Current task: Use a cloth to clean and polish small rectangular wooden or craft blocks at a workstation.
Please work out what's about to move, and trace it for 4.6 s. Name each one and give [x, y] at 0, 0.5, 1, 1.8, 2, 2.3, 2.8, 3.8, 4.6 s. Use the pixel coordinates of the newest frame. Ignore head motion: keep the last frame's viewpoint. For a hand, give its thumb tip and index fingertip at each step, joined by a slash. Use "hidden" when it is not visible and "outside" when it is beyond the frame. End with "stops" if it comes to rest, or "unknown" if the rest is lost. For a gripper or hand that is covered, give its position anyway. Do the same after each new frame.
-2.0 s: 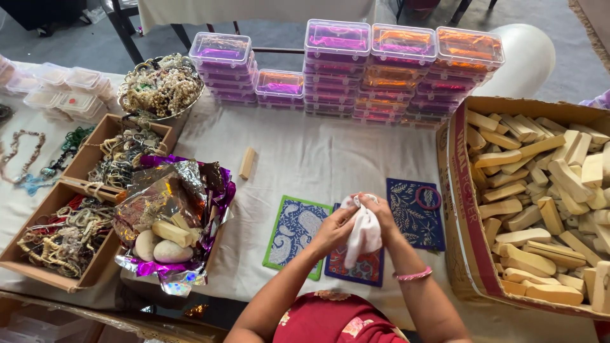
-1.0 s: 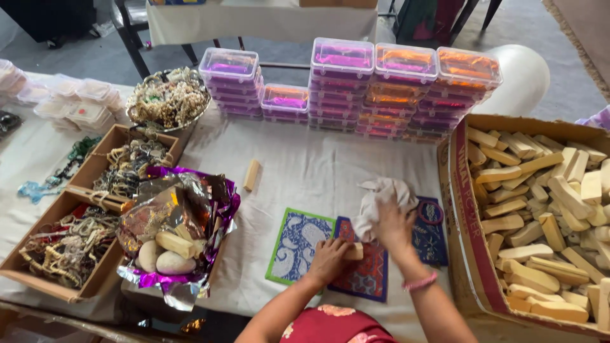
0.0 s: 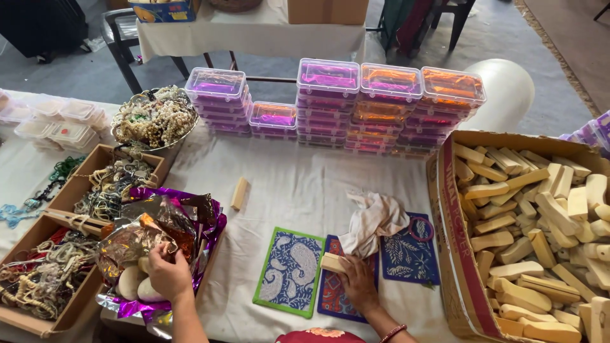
small wooden block: [334, 263] [336, 263] [335, 263] [335, 263] [334, 263] [334, 262] [332, 269] hidden [324, 278]
copper and silver foil sheet: [148, 236] [144, 235] [146, 237] [147, 234] [146, 235] [144, 236] [138, 247] [138, 244] [286, 230]
left hand: [179, 251]/[165, 245] [184, 247]/[165, 244] [179, 247]/[158, 236] [209, 245]/[200, 246] [208, 250]/[202, 250] [216, 251]/[212, 251] [162, 262]/[149, 264] [190, 264]/[169, 259] [301, 262]/[298, 252]
right hand: [340, 273]/[342, 257] [341, 273]/[343, 257] [340, 275]/[342, 258] [340, 274]/[341, 257] [339, 274]/[341, 257] [339, 273]/[340, 256] [335, 266]/[337, 252] [190, 260]/[182, 256] [320, 253]/[315, 248]

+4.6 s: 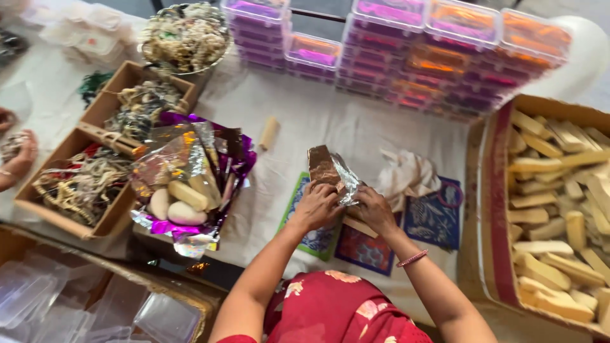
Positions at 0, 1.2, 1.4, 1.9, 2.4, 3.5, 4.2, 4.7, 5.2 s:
small wooden block: [359, 226] [372, 228] [373, 230] [357, 188] [353, 225] [358, 221] [355, 220] [354, 217] [359, 216]
copper and silver foil sheet: [333, 173] [358, 184] [357, 185] [366, 215] [353, 200] [346, 191] [344, 189] [348, 188] [354, 188]
left hand: [339, 208]/[336, 197] [351, 207]/[347, 199] [353, 211]/[344, 196] [343, 225]/[352, 223] [334, 205]/[336, 182] [353, 233]/[350, 219] [349, 232]/[347, 220] [350, 223]/[348, 214] [348, 217]/[346, 216]
right hand: [358, 202]/[354, 196] [371, 239]/[381, 216] [377, 243]/[381, 226] [365, 199]/[366, 181] [363, 234]/[358, 218] [369, 230]/[370, 224] [367, 237]/[364, 230] [362, 221]/[362, 217] [366, 218]/[368, 212]

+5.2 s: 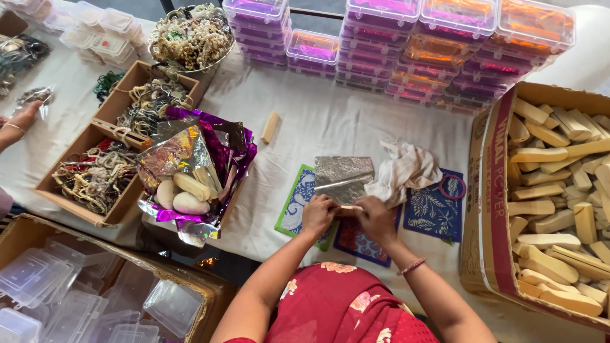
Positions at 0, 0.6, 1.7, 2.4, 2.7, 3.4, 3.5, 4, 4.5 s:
left hand: [339, 209]/[338, 208] [341, 196]/[335, 197] [341, 214]/[342, 194] [342, 217]/[339, 197] [341, 222]/[339, 204] [338, 219]/[335, 200] [336, 218]/[334, 201] [337, 210]/[336, 194] [340, 191]/[335, 182]
right hand: [356, 209]/[358, 203] [353, 210]/[344, 200] [374, 181]/[376, 177] [352, 213]/[347, 198] [350, 217]/[344, 205] [351, 219]/[346, 202] [351, 219]/[343, 202] [347, 208]/[341, 195] [348, 193]/[340, 170]

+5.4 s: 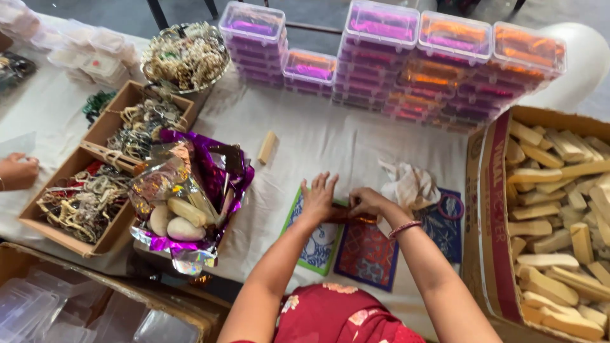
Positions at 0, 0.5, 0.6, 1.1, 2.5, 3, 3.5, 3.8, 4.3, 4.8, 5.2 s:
copper and silver foil sheet: [343, 214] [344, 216] [343, 217] [343, 214] [358, 225] [358, 225] [396, 210] [400, 203] [338, 208] [341, 222] [343, 220]
clear plastic hinged box: hidden hidden hidden hidden hidden hidden [335, 186] [364, 210] [342, 219] stops
left hand: [343, 209]/[337, 176] [335, 210]/[335, 209] [335, 210]/[335, 209] [333, 217]/[337, 205] unknown
right hand: [352, 218]/[355, 208] [351, 218]/[356, 209] [347, 222]/[350, 206] [349, 223]/[349, 210] [368, 226]/[360, 227] [365, 227]/[359, 226] [399, 221]/[393, 216] [406, 214]/[401, 204] [349, 221]/[353, 203] [347, 225]/[346, 214] [351, 228]/[349, 216]

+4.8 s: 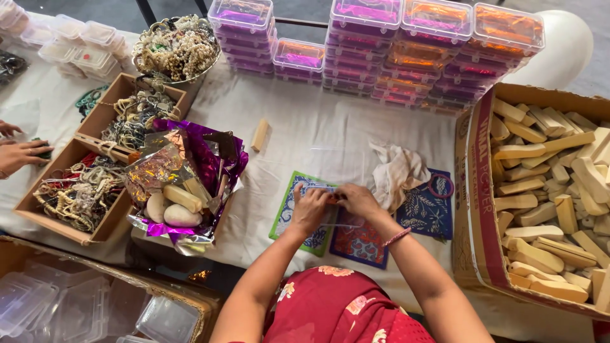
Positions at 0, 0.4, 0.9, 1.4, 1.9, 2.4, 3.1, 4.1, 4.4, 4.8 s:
copper and silver foil sheet: [332, 198] [333, 196] [332, 193] [332, 190] [329, 193] [336, 195] [352, 130] stops
clear plastic hinged box: [335, 198] [335, 197] [335, 197] [335, 197] [330, 197] [335, 198] [352, 132] stops
left hand: [324, 206]/[329, 194] [324, 197]/[326, 190] [325, 194]/[323, 186] [322, 193]/[320, 187] [319, 190]/[314, 186] [321, 193]/[298, 165] [330, 196]/[315, 173] unknown
right hand: [338, 202]/[336, 192] [341, 205]/[339, 192] [338, 198]/[341, 187] [339, 197]/[346, 187] [344, 204]/[340, 190] [330, 234]/[326, 217] [352, 155]/[347, 151] unknown

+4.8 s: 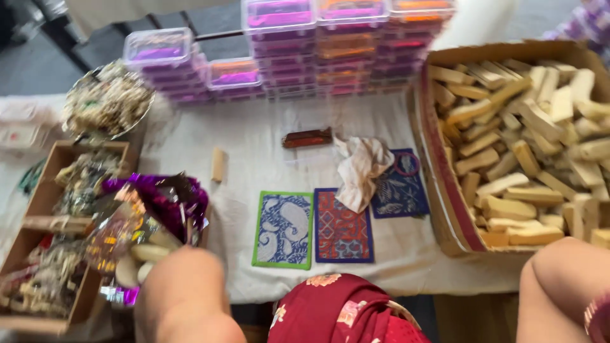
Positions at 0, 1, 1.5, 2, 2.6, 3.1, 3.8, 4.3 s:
white cloth: [361, 169] [361, 169] [361, 169] [361, 169] [333, 187] [299, 213] [318, 207] [296, 231]
small wooden block: hidden hidden hidden [346, 190] [293, 206] [295, 201] [306, 197] hidden
grooved wooden block: hidden hidden hidden [378, 200] [322, 234] stops
left hand: [256, 265]/[234, 210] [316, 245]/[310, 212] [304, 251]/[299, 221] [317, 197]/[326, 184] [283, 204]/[290, 198] [298, 197]/[308, 189] [301, 200]/[308, 191] [295, 205]/[307, 194]

